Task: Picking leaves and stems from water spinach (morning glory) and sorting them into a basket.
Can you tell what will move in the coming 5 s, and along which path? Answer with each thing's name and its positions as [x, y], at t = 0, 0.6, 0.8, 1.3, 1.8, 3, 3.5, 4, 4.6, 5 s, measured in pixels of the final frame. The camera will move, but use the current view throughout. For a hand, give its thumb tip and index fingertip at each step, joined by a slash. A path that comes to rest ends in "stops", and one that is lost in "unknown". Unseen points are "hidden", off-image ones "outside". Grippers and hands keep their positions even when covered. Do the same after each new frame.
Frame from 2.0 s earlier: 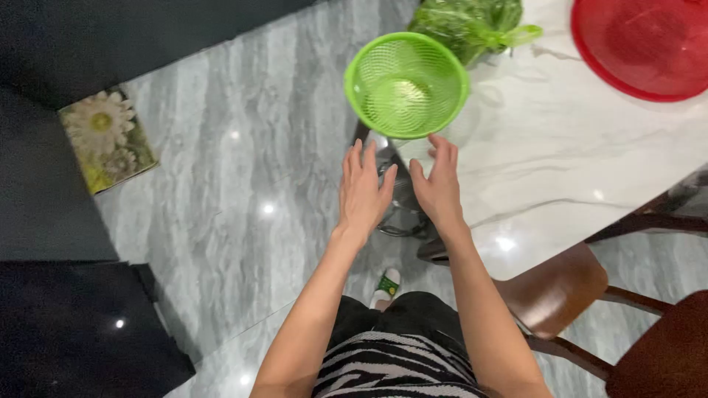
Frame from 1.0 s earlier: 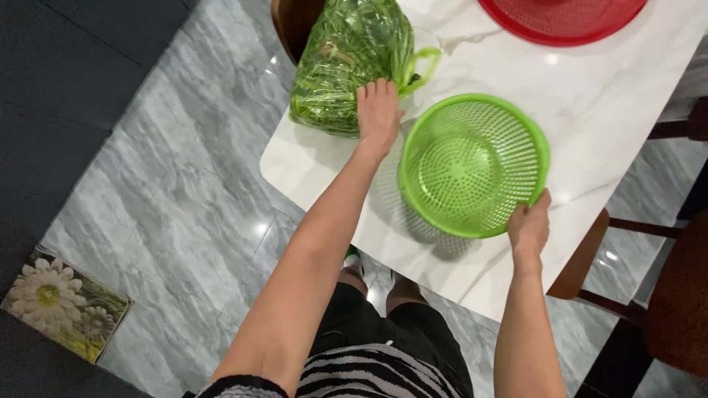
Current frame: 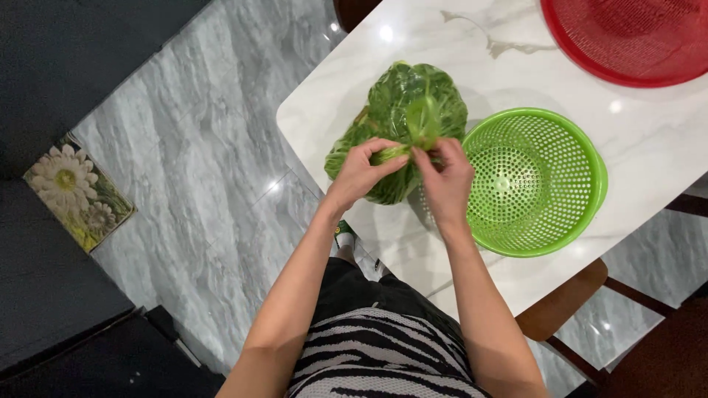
translucent green plastic bag: [398, 127] [402, 131] [401, 135] [391, 129] [386, 137] [407, 152] [415, 161] [434, 164] [433, 172] [426, 179]
bunch of water spinach: [396, 127] [399, 134] [397, 137] [387, 132] [384, 142] [402, 174] [402, 174] [423, 189] [430, 197] [428, 193]
brown fibre tie strip: hidden hidden hidden hidden hidden [359, 167] [359, 167] [396, 171] [410, 185] [408, 177]
left hand: [403, 160]/[404, 152] [407, 149]/[415, 146] [410, 153]/[421, 139] [415, 171]/[402, 140] [376, 143]/[380, 125] [369, 189]/[348, 103] [368, 156]/[390, 138] [396, 158]/[398, 145] [404, 164]/[389, 166] [397, 170]/[401, 163]
right hand: [415, 150]/[420, 141] [451, 178]/[454, 169] [451, 173]/[456, 163] [453, 153]/[454, 169] [416, 140]/[417, 129] [476, 137]/[507, 101] [459, 141]/[460, 109] [409, 195]/[422, 177] [412, 186]/[422, 173] [403, 182]/[413, 170]

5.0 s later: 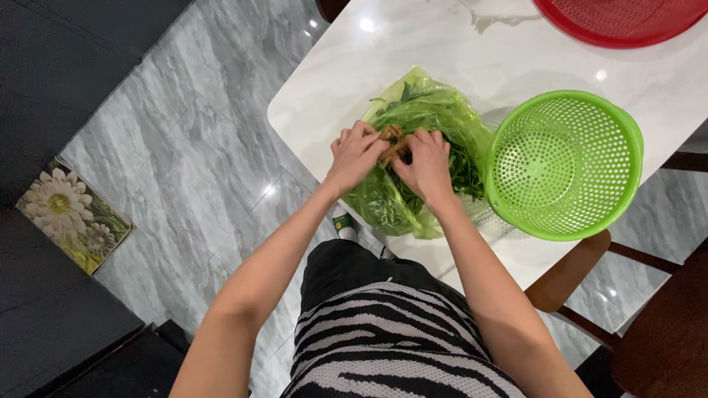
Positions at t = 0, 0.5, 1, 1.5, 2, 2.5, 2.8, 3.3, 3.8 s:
small green plastic colander: [564, 165] [564, 165] [564, 165] [564, 165] [564, 165] [564, 165] [564, 165] [567, 153] [667, 135]
translucent green plastic bag: [418, 149] [418, 149] [413, 156] [415, 159] [426, 145] [404, 133] [407, 132] [398, 135] [386, 126]
bunch of water spinach: [418, 166] [414, 168] [413, 168] [413, 168] [411, 164] [394, 153] [397, 152] [391, 155] [379, 145]
brown fibre tie strip: [392, 144] [403, 130] [393, 140] [387, 150] [389, 148] [372, 126] [368, 136] [378, 184] [378, 184]
left hand: [384, 147]/[388, 140] [391, 153]/[412, 127] [354, 140]/[368, 104] [364, 166]/[378, 118] [356, 220]/[355, 157] [359, 191]/[324, 159] [354, 202]/[328, 167] [352, 198]/[321, 168] [421, 172]/[416, 131]
right hand: [393, 159]/[402, 145] [399, 168]/[406, 162] [409, 170]/[423, 175] [401, 181]/[415, 187] [426, 141]/[427, 148] [405, 113]/[406, 123] [395, 125]/[399, 129] [493, 182]/[503, 159] [542, 98]/[559, 79]

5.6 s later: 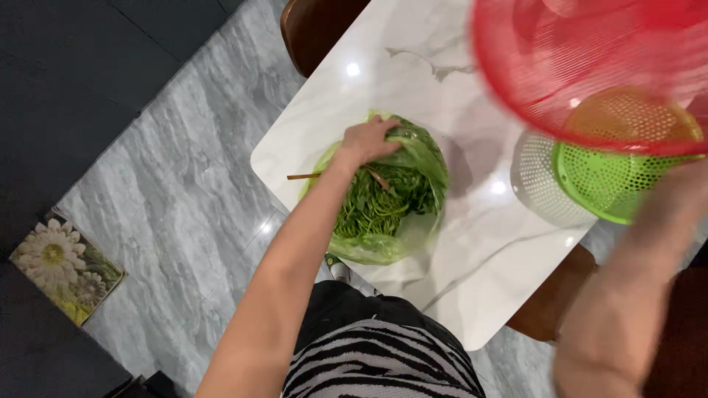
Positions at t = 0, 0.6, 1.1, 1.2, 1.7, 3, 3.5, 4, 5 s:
translucent green plastic bag: [378, 188] [380, 210] [363, 199] [363, 200] [346, 217] [438, 123] [445, 104] [409, 196] [432, 179]
bunch of water spinach: [378, 197] [387, 213] [377, 204] [372, 204] [363, 223] [442, 142] [450, 122] [414, 216] [430, 231]
large red plastic mesh basket: [603, 55] [465, 96] [426, 172] stops
brown fibre tie strip: [374, 177] [374, 177] [374, 177] [374, 177] [341, 242] hidden hidden hidden hidden
left hand: [401, 148]/[400, 121] [318, 170]/[324, 169] [299, 178]/[304, 169] [300, 177]/[312, 171] [257, 181]/[273, 172] [375, 80]/[382, 75] [374, 55]/[386, 59] [326, 179]/[334, 161] [351, 153]/[365, 155]
right hand: [705, 139]/outside [518, 183]/[523, 178] [439, 203]/[452, 202] [418, 204]/[446, 199] [413, 225]/[437, 206] [525, 120]/[504, 135] [524, 117]/[498, 121] [473, 214]/[458, 221] [503, 203]/[502, 198]

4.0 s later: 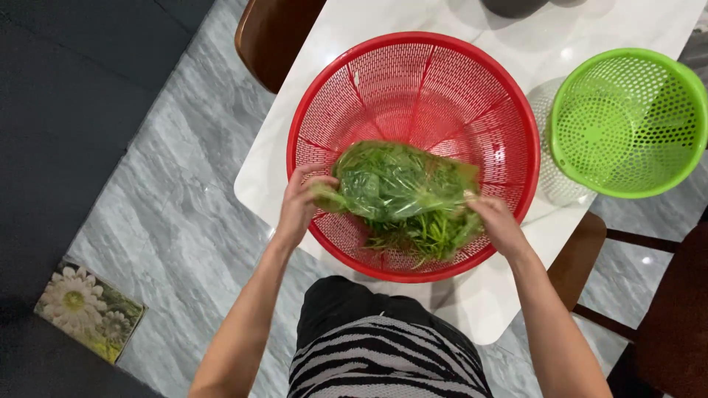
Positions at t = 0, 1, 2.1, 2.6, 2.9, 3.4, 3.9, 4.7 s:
translucent green plastic bag: [404, 188] [421, 167] [427, 146] [451, 138] [429, 157] [443, 144] [456, 121] [390, 156]
bunch of water spinach: [412, 207] [425, 207] [421, 202] [431, 176] [415, 190] [418, 198] [405, 226] [405, 226]
brown fibre tie strip: hidden hidden [460, 194] hidden hidden hidden [415, 245] [415, 245]
left hand: [317, 184]/[323, 165] [337, 154]/[351, 153] [364, 133]/[372, 131] [387, 124]/[395, 117] [381, 98]/[385, 91] [394, 96]/[395, 93] [378, 77]/[382, 70] [392, 169]/[341, 129]
right hand: [472, 196]/[458, 206] [497, 179]/[496, 174] [489, 162]/[488, 146] [522, 160]/[512, 152] [486, 200]/[480, 199] [508, 158]/[499, 155] [573, 50]/[561, 55] [399, 164]/[415, 135]

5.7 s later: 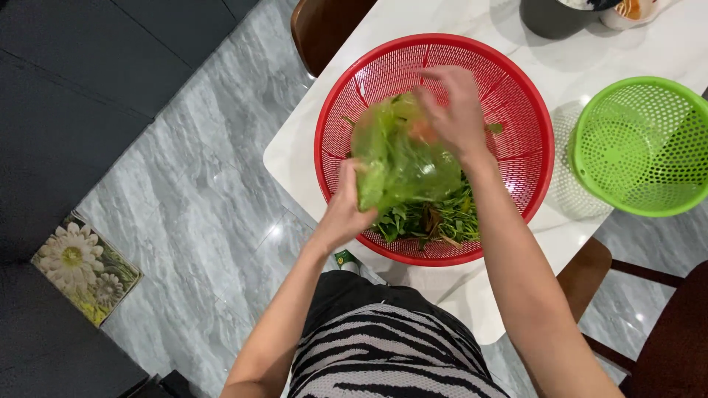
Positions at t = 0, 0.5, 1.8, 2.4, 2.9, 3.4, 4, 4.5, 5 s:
translucent green plastic bag: [404, 153] [400, 150] [395, 176] [389, 175] [364, 187] [386, 154] [391, 147] [414, 174] [544, 273]
left hand: [373, 206]/[365, 168] [358, 215]/[344, 176] [371, 161]/[392, 155] [359, 160]/[382, 151] [341, 189]/[341, 166] [287, 171]/[276, 146] [362, 183]/[334, 133] [338, 212]/[341, 158] [482, 299]/[485, 246]
right hand: [417, 93]/[427, 72] [452, 67]/[449, 68] [435, 142]/[435, 140] [451, 131]/[455, 128] [421, 147]/[431, 140] [514, 103]/[502, 90] [390, 185]/[381, 168] [432, 166]/[454, 126] [532, 245]/[559, 229]

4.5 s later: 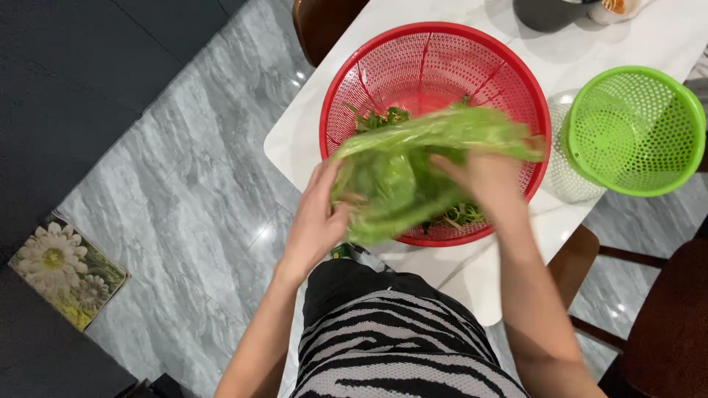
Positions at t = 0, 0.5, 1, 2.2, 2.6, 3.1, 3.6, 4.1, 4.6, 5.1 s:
small green plastic colander: [635, 130] [635, 130] [635, 130] [595, 174] [582, 160] [591, 177] stops
translucent green plastic bag: [418, 168] [541, 264] [511, 241] [499, 243] [493, 253] stops
brown fibre tie strip: [432, 192] [432, 192] [432, 192] [432, 192] [432, 192] [415, 197] [424, 192] [422, 200] [431, 154] [398, 60]
left hand: [340, 207]/[343, 153] [482, 291]/[483, 239] [443, 249]/[439, 225] [493, 231]/[509, 213] [443, 266]/[465, 246] [400, 182]/[413, 171] [416, 179]/[417, 168] [413, 187]/[416, 180] [396, 110]/[396, 109] [386, 100]/[366, 83]
right hand: [434, 160]/[455, 119] [529, 237]/[555, 221] [557, 208]/[564, 195] [569, 231]/[548, 227] [524, 211]/[505, 218] [429, 207]/[436, 199] [441, 188]/[453, 181] [428, 205]/[432, 209] [442, 197]/[451, 188] [470, 198]/[468, 186]

